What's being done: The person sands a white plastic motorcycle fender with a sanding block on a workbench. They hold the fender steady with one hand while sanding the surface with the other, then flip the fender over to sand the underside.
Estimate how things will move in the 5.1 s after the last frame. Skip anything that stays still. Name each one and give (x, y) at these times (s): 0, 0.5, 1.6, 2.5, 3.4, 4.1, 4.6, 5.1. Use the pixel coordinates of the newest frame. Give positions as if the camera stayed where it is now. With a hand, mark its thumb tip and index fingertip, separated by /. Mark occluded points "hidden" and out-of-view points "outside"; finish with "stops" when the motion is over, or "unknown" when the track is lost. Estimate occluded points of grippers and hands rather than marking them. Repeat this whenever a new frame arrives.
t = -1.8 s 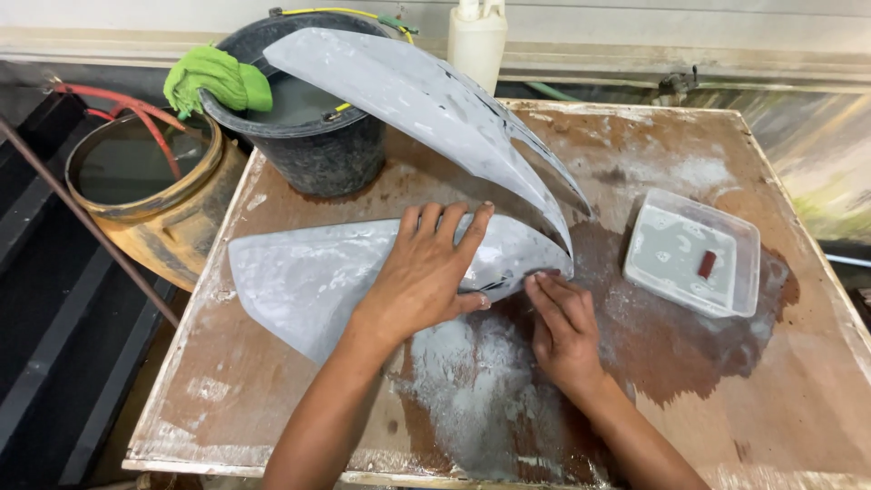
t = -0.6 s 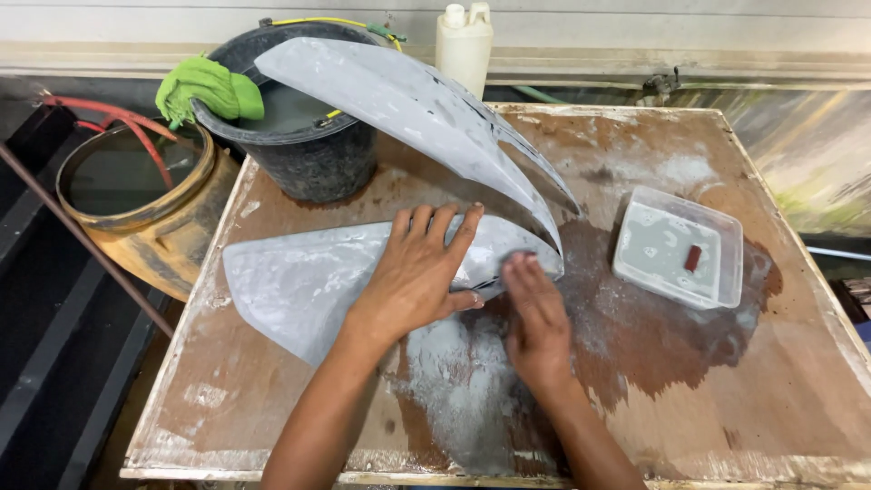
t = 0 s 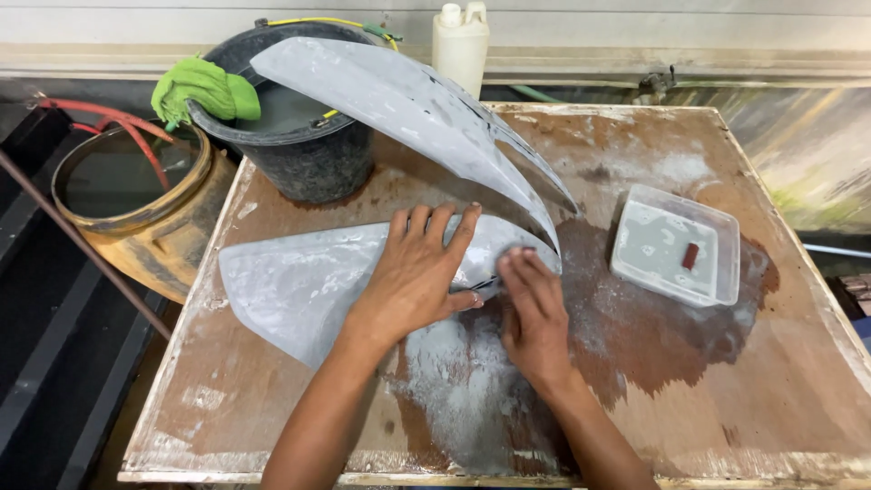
right hand: (511, 292)/(499, 261) (512, 285)/(481, 266) (521, 281)/(499, 262) (524, 275)/(495, 259) (519, 279)/(507, 264) (508, 272)/(495, 260) (513, 276)/(497, 267) (536, 282)/(518, 268)

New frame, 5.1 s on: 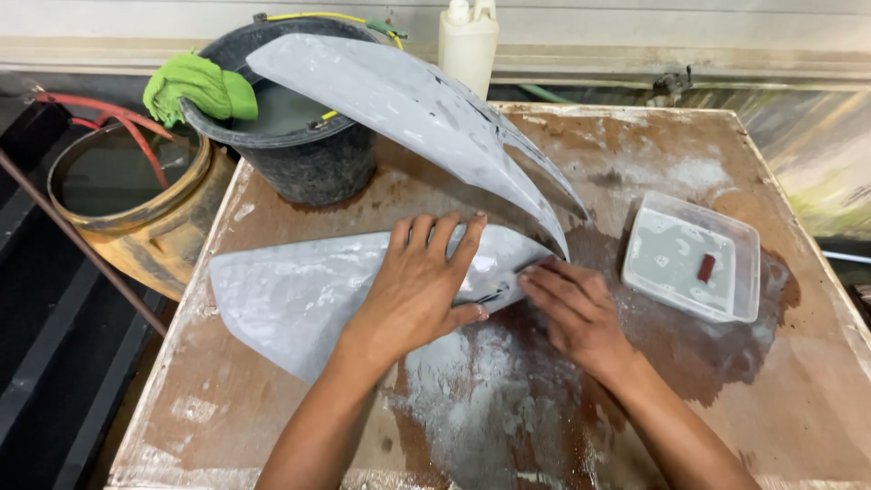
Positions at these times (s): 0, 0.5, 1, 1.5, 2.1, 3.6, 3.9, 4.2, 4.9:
small reddish-brown sanding block: (536, 265) (547, 269) (547, 266) (548, 262) (544, 258) (532, 258) (557, 255) (499, 252) (529, 248)
left hand: (476, 314)/(478, 222) (475, 314)/(476, 222) (476, 314)/(478, 223) (472, 311)/(470, 218) (471, 308)/(469, 213) (464, 307)/(459, 214) (464, 306)/(459, 211) (464, 307)/(460, 214) (462, 302)/(457, 208)
right hand: (540, 296)/(522, 281) (550, 295)/(533, 281) (549, 295)/(540, 274) (543, 309)/(540, 269) (540, 313)/(532, 268) (536, 298)/(523, 269) (562, 277)/(553, 264) (511, 283)/(487, 264) (529, 279)/(528, 275)

